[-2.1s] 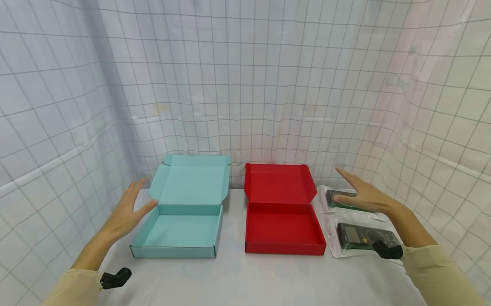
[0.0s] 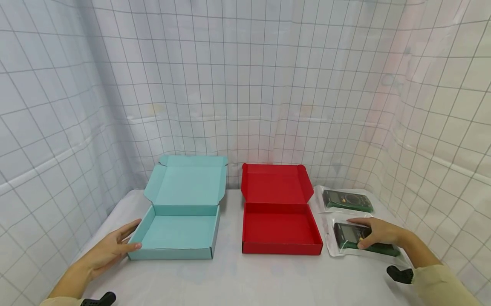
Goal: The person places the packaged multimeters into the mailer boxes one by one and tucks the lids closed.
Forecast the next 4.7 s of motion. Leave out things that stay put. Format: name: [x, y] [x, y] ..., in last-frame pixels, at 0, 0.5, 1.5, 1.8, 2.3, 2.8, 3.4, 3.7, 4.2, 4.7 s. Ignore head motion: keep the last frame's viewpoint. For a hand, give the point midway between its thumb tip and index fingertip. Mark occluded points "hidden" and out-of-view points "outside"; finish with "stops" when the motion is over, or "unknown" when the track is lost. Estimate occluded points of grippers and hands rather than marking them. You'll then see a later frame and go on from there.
green multimeter in plastic pouch: [364, 238] [364, 238] [363, 234] [362, 230] [361, 225] [355, 220] [340, 214] [332, 212] [314, 211] [296, 210]
right hand: [344, 232] [344, 236] [342, 232] [342, 227] [341, 221] [334, 216] [320, 210] [310, 209] [293, 208] [275, 208]

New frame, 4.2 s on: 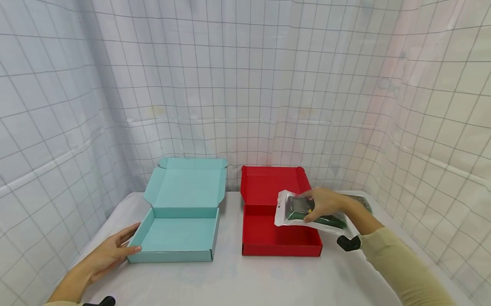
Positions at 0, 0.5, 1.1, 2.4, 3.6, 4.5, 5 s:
green multimeter in plastic pouch: [313, 212] [295, 211] [277, 212] [249, 210] [218, 214] [199, 217] [189, 222]
right hand: [293, 209] [274, 210] [256, 210] [230, 206] [203, 215] [183, 217] [174, 224]

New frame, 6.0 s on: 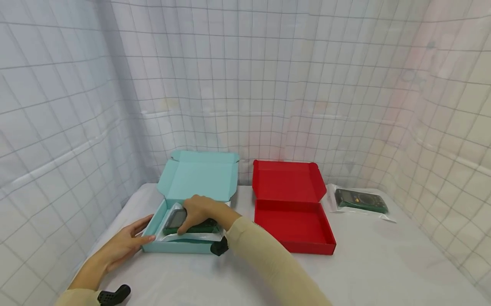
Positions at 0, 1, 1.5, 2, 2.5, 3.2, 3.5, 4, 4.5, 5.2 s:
left hand: [147, 225] [147, 226] [148, 226] [147, 226] [148, 226] [148, 226] [147, 224] [147, 207] [149, 187] [155, 182]
right hand: [175, 225] [173, 227] [175, 222] [178, 222] [183, 219] [192, 215] [199, 209] [208, 197] [220, 181] [226, 174]

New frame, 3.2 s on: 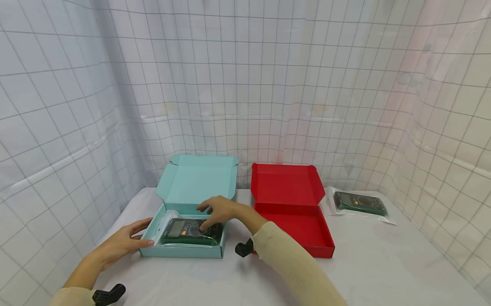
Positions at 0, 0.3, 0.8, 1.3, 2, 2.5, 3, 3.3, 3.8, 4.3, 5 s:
left hand: [146, 230] [146, 228] [146, 211] [148, 191] [153, 186] [155, 186] [156, 188] [158, 187] [156, 187] [153, 189] [152, 192]
right hand: [191, 218] [197, 213] [206, 200] [218, 184] [224, 177] [221, 181] [220, 183] [220, 183] [220, 186] [217, 189] [216, 193]

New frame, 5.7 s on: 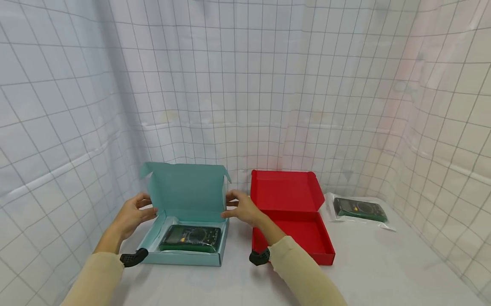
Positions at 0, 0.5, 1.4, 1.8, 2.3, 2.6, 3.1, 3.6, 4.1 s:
light blue mailer box: [187, 215] [186, 216] [183, 226] [183, 227] [183, 228] [183, 230] [182, 233] stops
left hand: [151, 204] [151, 206] [149, 212] [137, 211] [129, 203] [128, 201] [130, 204] [126, 210] [126, 213]
right hand: [214, 205] [214, 207] [213, 213] [215, 211] [218, 201] [213, 202] [211, 209] [212, 215] [211, 219]

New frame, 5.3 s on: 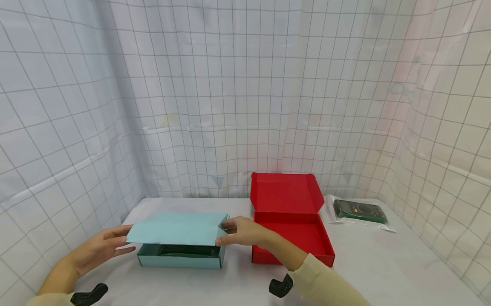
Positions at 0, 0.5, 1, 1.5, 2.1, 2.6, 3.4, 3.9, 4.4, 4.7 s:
left hand: [124, 232] [126, 236] [129, 241] [129, 241] [127, 242] [130, 242] [133, 242] [134, 244] [137, 242] [138, 242]
right hand: [212, 232] [212, 236] [211, 240] [211, 241] [211, 240] [210, 237] [209, 239] stops

